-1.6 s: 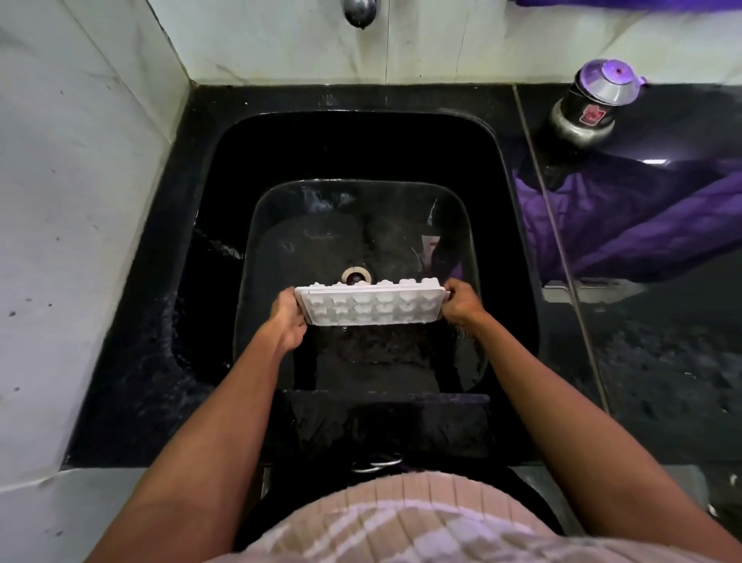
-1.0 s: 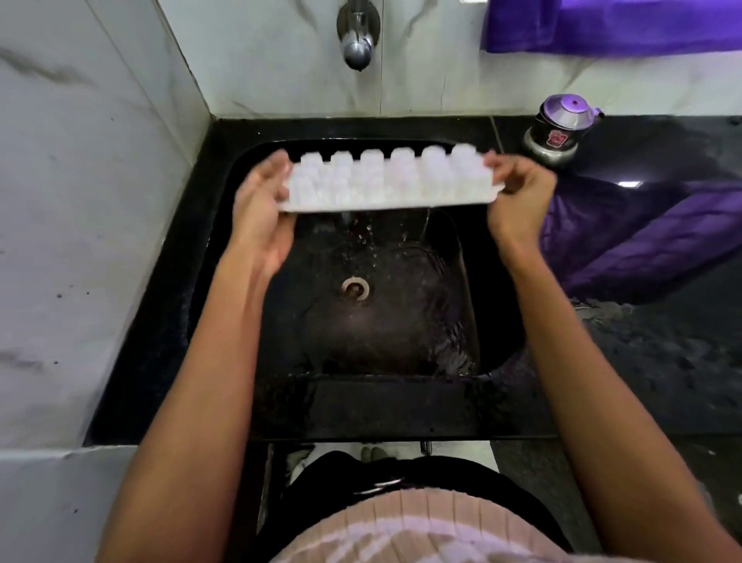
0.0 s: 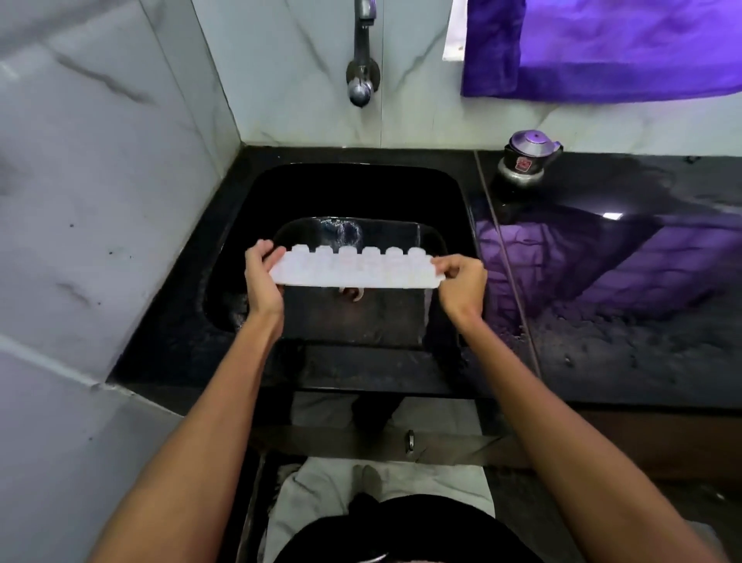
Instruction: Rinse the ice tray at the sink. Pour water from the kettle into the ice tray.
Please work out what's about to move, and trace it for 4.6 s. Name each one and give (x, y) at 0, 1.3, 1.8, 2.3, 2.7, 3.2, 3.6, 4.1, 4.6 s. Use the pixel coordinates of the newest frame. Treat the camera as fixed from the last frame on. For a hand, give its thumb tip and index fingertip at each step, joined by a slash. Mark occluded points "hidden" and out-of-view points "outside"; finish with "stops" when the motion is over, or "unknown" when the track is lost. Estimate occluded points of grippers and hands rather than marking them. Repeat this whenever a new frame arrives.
white ice cube tray: (356, 268) (540, 170) (614, 260) (608, 289) (615, 290) (610, 286) stops
small steel kettle with lid: (526, 159) (526, 159) (526, 159) (526, 159) (526, 159) (526, 159) (526, 159) (528, 156) (558, 147)
left hand: (258, 244)/(277, 241) (440, 136)/(434, 135) (525, 264)/(523, 251) (524, 305)/(527, 281) (530, 301)/(527, 279) (515, 252)/(514, 237) (536, 175)/(516, 174) (543, 148)/(512, 155) (569, 131)/(534, 137)
right hand: (442, 279)/(430, 267) (618, 192)/(617, 173) (691, 264)/(676, 254) (682, 291)/(668, 284) (690, 293)/(676, 286) (693, 240)/(683, 236) (598, 170)/(590, 163) (546, 150)/(542, 153) (578, 145)/(578, 150)

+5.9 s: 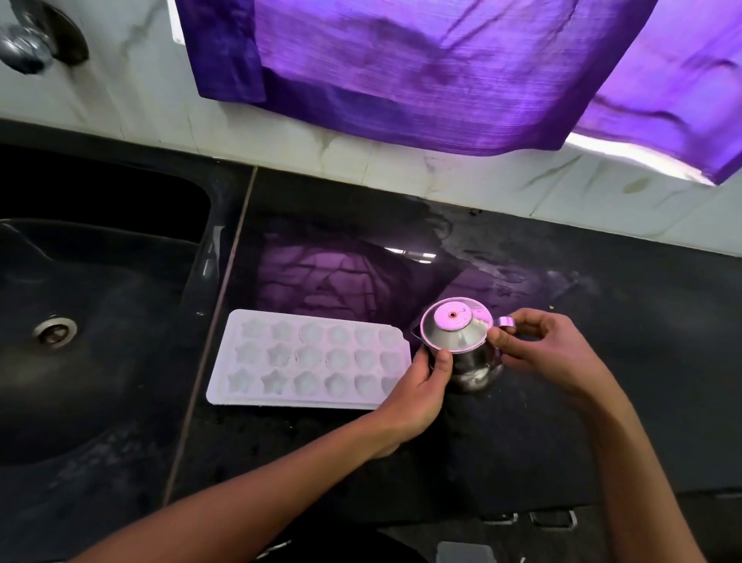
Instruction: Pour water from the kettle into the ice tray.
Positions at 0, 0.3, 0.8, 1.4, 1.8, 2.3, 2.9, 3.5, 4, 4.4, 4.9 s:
small steel kettle with lid: (461, 341) (456, 338) (459, 335) (461, 327) (465, 351) (460, 361) (468, 354) (475, 375) (481, 382) (487, 368) (462, 329)
left hand: (451, 347)/(448, 335) (452, 346)/(446, 331) (458, 344)/(450, 333) (457, 351)/(447, 327) (463, 383)/(458, 365) (463, 389)/(457, 374) (468, 382)/(463, 378) (480, 432)/(461, 390) (486, 446)/(464, 397) (494, 436)/(465, 368) (475, 385)/(438, 322)
right hand: (485, 333)/(492, 336) (477, 326)/(484, 327) (481, 320)/(486, 325) (490, 319)/(494, 321) (491, 338)/(497, 341) (475, 342)/(485, 343) (492, 337)/(499, 341) (493, 360)/(504, 361) (500, 368)/(508, 366) (518, 362)/(524, 365) (494, 316)/(498, 316)

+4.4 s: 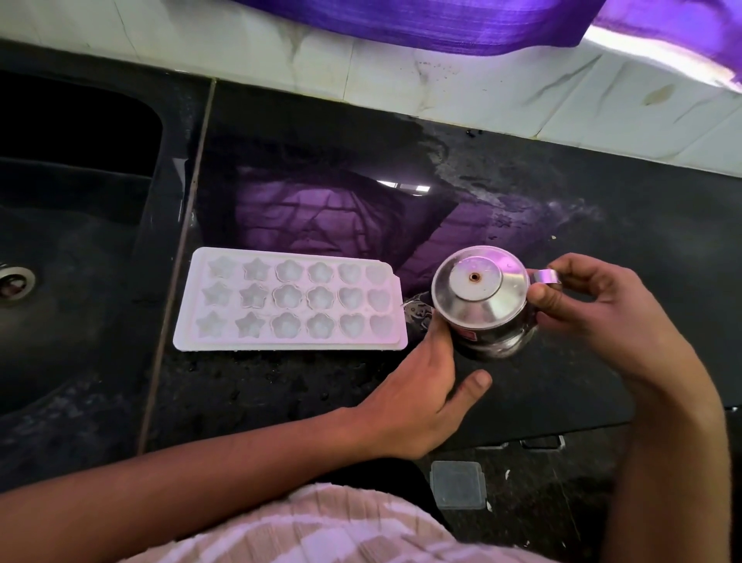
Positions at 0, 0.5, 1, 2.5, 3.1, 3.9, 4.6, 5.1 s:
small steel kettle with lid: (486, 300) (458, 257) (429, 247) (438, 268) (444, 262) (446, 290) (453, 282) (442, 254)
left hand: (491, 371)/(460, 301) (472, 318)/(431, 251) (451, 301)/(418, 247) (467, 334)/(417, 274) (472, 334)/(415, 272) (485, 377)/(426, 309) (493, 379)/(427, 298) (488, 341)/(410, 270)
right hand: (523, 289)/(528, 294) (496, 239)/(501, 239) (440, 216)/(452, 222) (455, 241)/(462, 244) (470, 240)/(475, 241) (459, 266)/(472, 266) (492, 262)/(482, 255) (480, 226)/(475, 230)

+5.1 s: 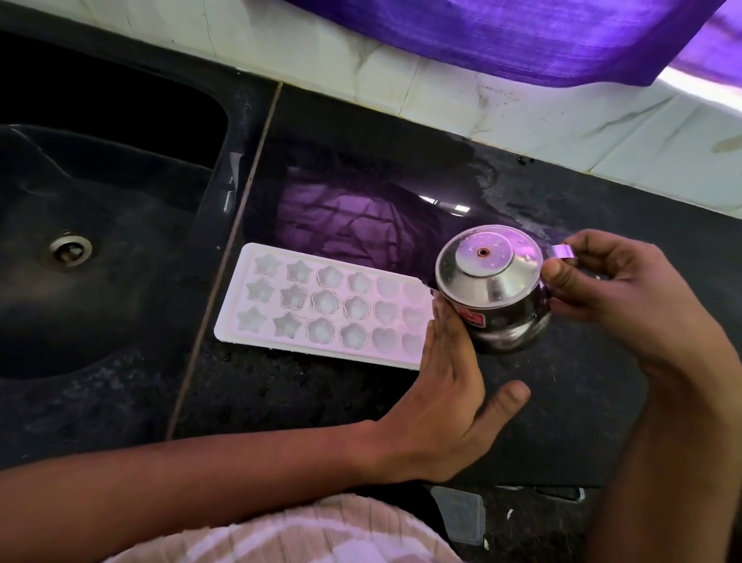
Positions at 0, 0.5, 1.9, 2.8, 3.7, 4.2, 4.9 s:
small steel kettle with lid: (494, 286) (458, 270) (451, 269) (452, 276) (447, 297) (448, 298) (454, 272)
left hand: (532, 383)/(453, 295) (493, 334)/(433, 270) (499, 350)/(429, 279) (502, 354)/(430, 284) (506, 387)/(428, 314) (509, 390)/(433, 317) (508, 363)/(423, 284)
right hand: (546, 267)/(532, 267) (478, 235)/(481, 240) (478, 243)/(479, 244) (480, 249)/(479, 249) (470, 276)/(467, 269) (471, 275)/(472, 272) (493, 248)/(491, 254)

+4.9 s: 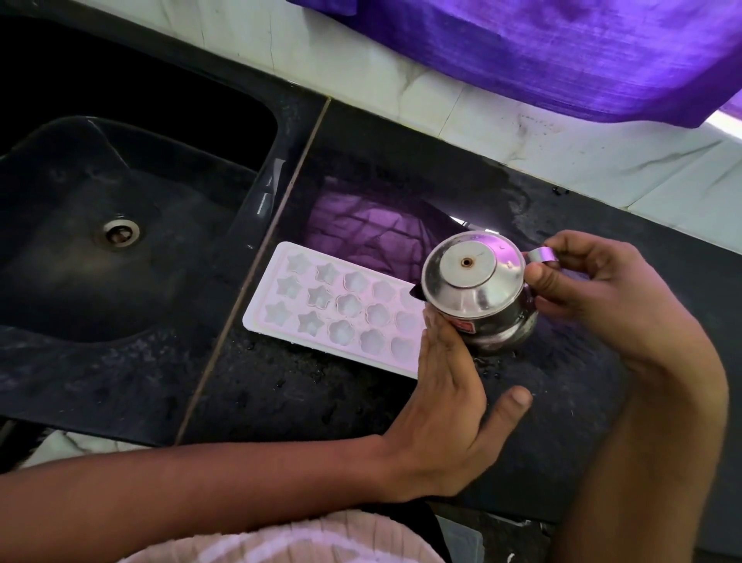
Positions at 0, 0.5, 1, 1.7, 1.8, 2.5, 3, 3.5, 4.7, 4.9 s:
small steel kettle with lid: (480, 288) (447, 262) (436, 263) (438, 260) (439, 260) (437, 276) (441, 297) (442, 295) (431, 318) (430, 318)
left hand: (526, 385)/(448, 297) (454, 311)/(414, 259) (450, 307)/(410, 258) (449, 308)/(412, 258) (448, 308)/(412, 258) (451, 330)/(409, 272) (460, 353)/(416, 297) (458, 348)/(408, 288) (454, 373)/(417, 337) (451, 373)/(414, 336)
right hand: (523, 266)/(519, 274) (473, 238)/(485, 245) (448, 231)/(463, 237) (450, 229)/(467, 236) (452, 229)/(471, 236) (453, 248)/(472, 255) (450, 266)/(475, 272) (460, 265)/(478, 273) (439, 291)/(463, 293) (436, 291)/(467, 298)

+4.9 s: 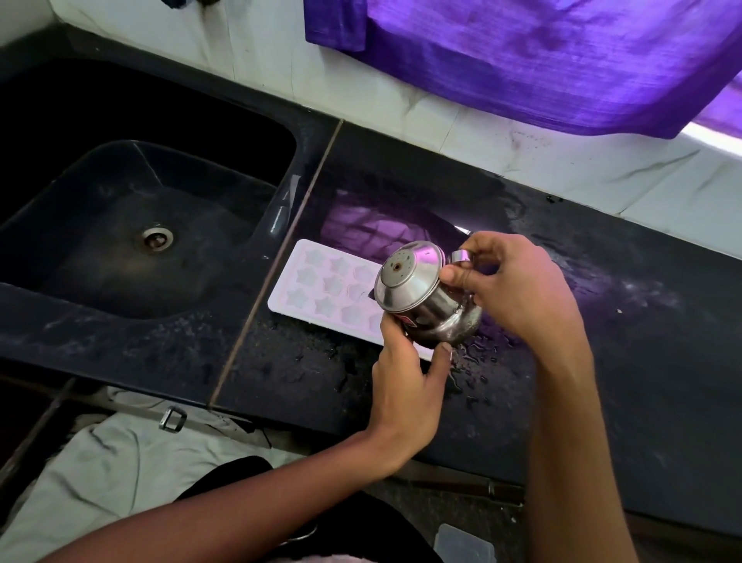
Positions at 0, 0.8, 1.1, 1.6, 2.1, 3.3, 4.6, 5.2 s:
small steel kettle with lid: (427, 293) (427, 265) (412, 251) (404, 247) (402, 242) (391, 254) (392, 254) (385, 266)
left hand: (446, 341)/(415, 312) (446, 313)/(411, 274) (428, 291)/(398, 268) (395, 281)/(387, 257) (407, 285)/(398, 253) (409, 310)/(396, 252) (408, 317)/(384, 243) (417, 336)/(392, 267)
right hand: (430, 267)/(456, 272) (446, 242)/(460, 247) (425, 229)/(442, 232) (410, 221)/(427, 224) (406, 218)/(426, 221) (400, 237)/(415, 233) (409, 233)/(419, 234) (390, 240)/(407, 240)

